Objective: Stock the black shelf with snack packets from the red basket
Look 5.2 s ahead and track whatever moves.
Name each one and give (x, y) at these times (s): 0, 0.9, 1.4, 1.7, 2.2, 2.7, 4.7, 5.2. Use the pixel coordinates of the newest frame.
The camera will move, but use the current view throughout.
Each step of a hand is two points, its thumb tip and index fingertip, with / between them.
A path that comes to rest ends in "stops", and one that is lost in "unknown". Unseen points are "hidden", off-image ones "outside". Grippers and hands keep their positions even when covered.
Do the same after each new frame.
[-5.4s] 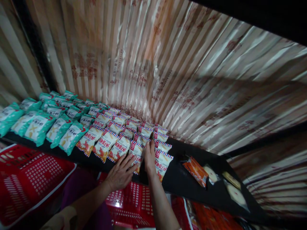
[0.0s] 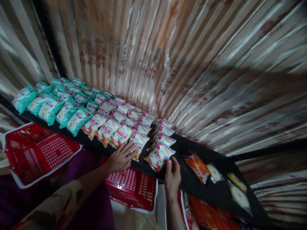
white and red snack packet with striped edges: (166, 141) (166, 141) (166, 141) (166, 141) (166, 141) (160, 138) stops
left hand: (130, 159)/(138, 152) (130, 160)/(139, 152) (142, 169)/(152, 163) (143, 168)/(150, 160) stops
right hand: (170, 161)/(172, 157) (154, 159)/(157, 158) (153, 160)/(157, 158) (166, 162)/(165, 158) (168, 152)/(169, 147) (166, 150)/(163, 146) (174, 140)/(162, 135) (176, 142)/(166, 136)

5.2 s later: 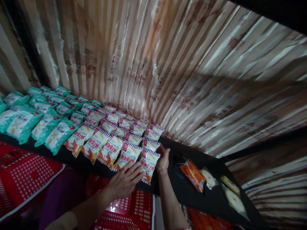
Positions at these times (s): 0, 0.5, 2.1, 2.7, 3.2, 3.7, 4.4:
right hand: (168, 149)/(159, 143) (166, 139)/(155, 136) unknown

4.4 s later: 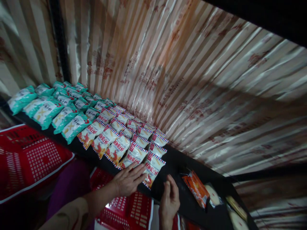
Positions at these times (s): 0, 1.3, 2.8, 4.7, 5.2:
left hand: (138, 184)/(147, 174) (124, 187)/(132, 175) outside/(129, 209) outside/(155, 218) outside
right hand: (166, 182)/(167, 176) (141, 191)/(145, 179) outside unknown

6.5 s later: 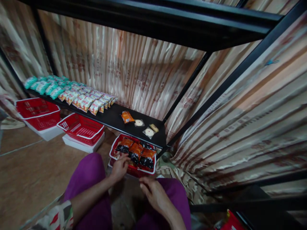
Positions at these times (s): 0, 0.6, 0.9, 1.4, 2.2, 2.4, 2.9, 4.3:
orange and black snack packet: (127, 117) (127, 117) (127, 117) (128, 118) (127, 119) (128, 119) (129, 124) (123, 124)
left hand: (126, 163)/(131, 161) (130, 148)/(135, 146) (123, 132)/(126, 129) (124, 118)/(121, 117) (125, 113)/(121, 113) (126, 112)/(123, 113) (128, 114)/(125, 116) (125, 109)/(124, 113)
right hand: (141, 186)/(136, 184) (137, 164)/(133, 165) (134, 146)/(131, 148) (134, 127)/(132, 128) (128, 117)/(131, 114) (128, 116)/(130, 114) (127, 121)/(132, 119) (123, 121)/(123, 122)

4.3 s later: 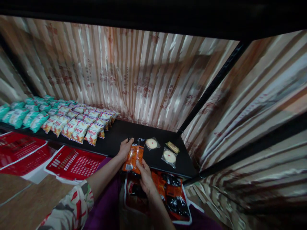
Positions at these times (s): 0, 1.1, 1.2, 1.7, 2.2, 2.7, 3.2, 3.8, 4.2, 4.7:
orange and black snack packet: (135, 157) (139, 147) (140, 147) (139, 144) (135, 144) (133, 140) (127, 138) (122, 132) (122, 127) (123, 123)
left hand: (135, 138)/(133, 142) (130, 136)/(131, 140) (130, 137)/(131, 141) (133, 142)/(135, 143) (136, 143)/(136, 143) (133, 144)/(130, 142) (126, 139)/(125, 140) (120, 133)/(121, 135) (119, 130)/(118, 129) (118, 131)/(119, 126)
right hand: (137, 161)/(135, 157) (141, 153)/(143, 151) (142, 152)/(144, 150) (142, 154)/(144, 148) (136, 157)/(137, 149) (130, 161)/(130, 148) (131, 147)/(134, 143) (123, 136)/(122, 138) (122, 131)/(122, 132) (124, 126)/(125, 128)

